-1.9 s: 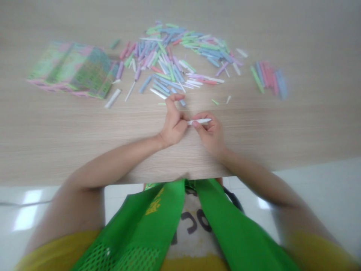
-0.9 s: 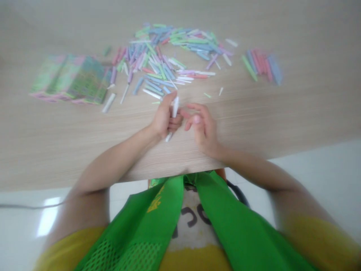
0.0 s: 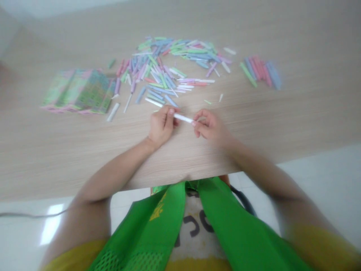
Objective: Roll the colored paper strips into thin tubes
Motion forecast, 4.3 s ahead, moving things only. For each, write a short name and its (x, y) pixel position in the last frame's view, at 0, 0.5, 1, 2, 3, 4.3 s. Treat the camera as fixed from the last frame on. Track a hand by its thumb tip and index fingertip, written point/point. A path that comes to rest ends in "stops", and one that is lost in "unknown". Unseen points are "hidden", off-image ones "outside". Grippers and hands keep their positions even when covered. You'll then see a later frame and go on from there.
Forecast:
white pen-shaped tube: (183, 118) (201, 114) (202, 115) (205, 118) (204, 119) (202, 121)
left hand: (176, 108)/(179, 114) (185, 125)/(183, 122) (192, 130)/(193, 132) (199, 131)/(183, 132) (193, 130)/(184, 132) (200, 127)/(193, 134)
right hand: (189, 123)/(195, 121) (205, 104)/(199, 113) (201, 109)/(200, 119) (194, 110)/(204, 122) (195, 112)/(203, 122) (193, 109)/(206, 122)

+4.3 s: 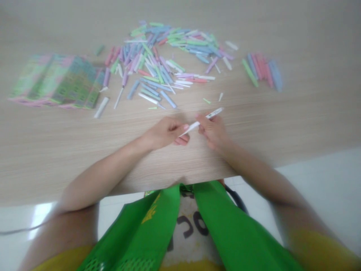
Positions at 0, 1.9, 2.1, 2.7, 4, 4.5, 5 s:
white pen-shaped tube: (201, 122) (206, 114) (206, 116) (201, 119) (205, 122) (199, 109) (204, 117)
left hand: (199, 130)/(191, 136) (185, 125)/(183, 125) unknown
right hand: (192, 109)/(205, 124) (208, 98)/(212, 119) (204, 100)/(210, 121) (191, 113)/(202, 126) (174, 124)/(181, 131) (190, 117)/(182, 133) (221, 96)/(217, 111)

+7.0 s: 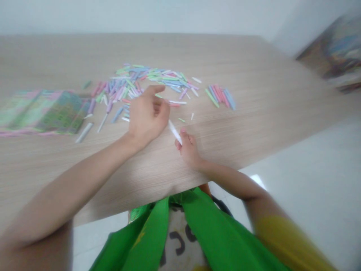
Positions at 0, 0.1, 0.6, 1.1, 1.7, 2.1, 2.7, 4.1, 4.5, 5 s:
white pen-shaped tube: (175, 132) (179, 122) (172, 122) (172, 134) (181, 153) (173, 169) (163, 151) (177, 140) (172, 135) (171, 147)
left hand: (169, 100)/(166, 86) (159, 90)/(162, 88) (178, 123)/(180, 131) (170, 143)/(173, 145) (179, 157)/(179, 166) (183, 155)/(181, 165) (168, 138)/(169, 154) (165, 145)/(167, 140) (161, 143)/(163, 145) (162, 150)/(162, 154)
right hand: (184, 126)/(180, 149) (189, 123)/(182, 146) (178, 130)/(174, 142) (185, 120)/(179, 124) (176, 135)/(181, 144) (171, 140)/(176, 149) (167, 138)/(169, 145) (176, 128)/(178, 144) (177, 136)/(176, 126) (166, 148)/(173, 155)

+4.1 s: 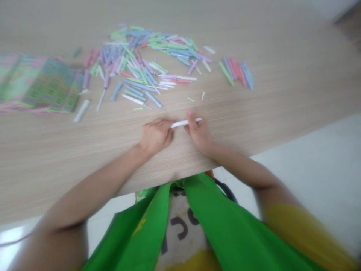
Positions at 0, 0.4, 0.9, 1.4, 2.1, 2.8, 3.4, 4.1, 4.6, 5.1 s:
white pen-shaped tube: (186, 123) (180, 117) (179, 130) (180, 127) (130, 116) (80, 105) stops
slim white tube: (133, 99) (133, 99) (133, 99) (133, 99) (133, 99) (133, 99) (133, 96) (133, 92) (139, 79) (180, 112)
left hand: (173, 127)/(175, 122) (169, 125)/(170, 127) (170, 133)/(170, 138) (171, 133)/(178, 129) (77, 85)/(83, 88) (114, 90)/(116, 89) (132, 107)/(136, 107) (129, 100)/(129, 102) (138, 78)/(144, 90) (182, 107)/(186, 111)
right hand: (187, 108)/(188, 127) (189, 117)/(187, 106) (175, 131)/(182, 139) (175, 123)/(186, 130) (185, 113)/(185, 119) (187, 118)/(187, 122) (168, 126)/(170, 129) (156, 100)/(156, 105) (158, 90)/(155, 92) (187, 96)/(181, 107)

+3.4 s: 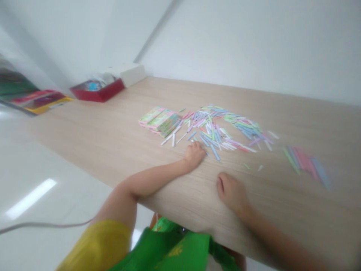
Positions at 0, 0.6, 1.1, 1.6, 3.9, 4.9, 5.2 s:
slim white tube: (203, 144) (204, 142) (219, 140) (242, 175) (284, 171) (272, 170) hidden
left hand: (198, 150)/(198, 151) (199, 146)/(196, 146) (219, 140)/(217, 147) (244, 173)/(246, 177) (247, 198)/(247, 207) (222, 130)/(220, 130) (242, 137)/(242, 138)
right hand: (219, 179)/(218, 181) (220, 155)/(217, 158) (228, 152)/(223, 151) (251, 166)/(240, 171) (295, 173)/(281, 168) (278, 169)/(259, 175) (261, 166)/(251, 171)

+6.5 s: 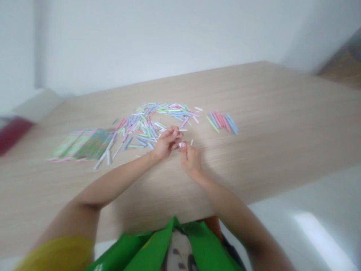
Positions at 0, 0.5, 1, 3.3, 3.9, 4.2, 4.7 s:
slim white tube: (182, 145) (168, 159) (167, 163) (187, 149) (180, 159) (175, 162) (170, 165)
left hand: (179, 132)/(176, 133) (165, 157)/(164, 157) (162, 158)/(163, 160) (171, 159)/(171, 160) (170, 160)/(171, 161) (169, 162)/(171, 163) (166, 168)/(163, 164)
right hand: (181, 143)/(177, 149) (170, 158)/(171, 162) (168, 162)/(172, 167) (185, 144)/(182, 152) (178, 155)/(180, 166) (179, 158)/(182, 167) (170, 160)/(174, 170)

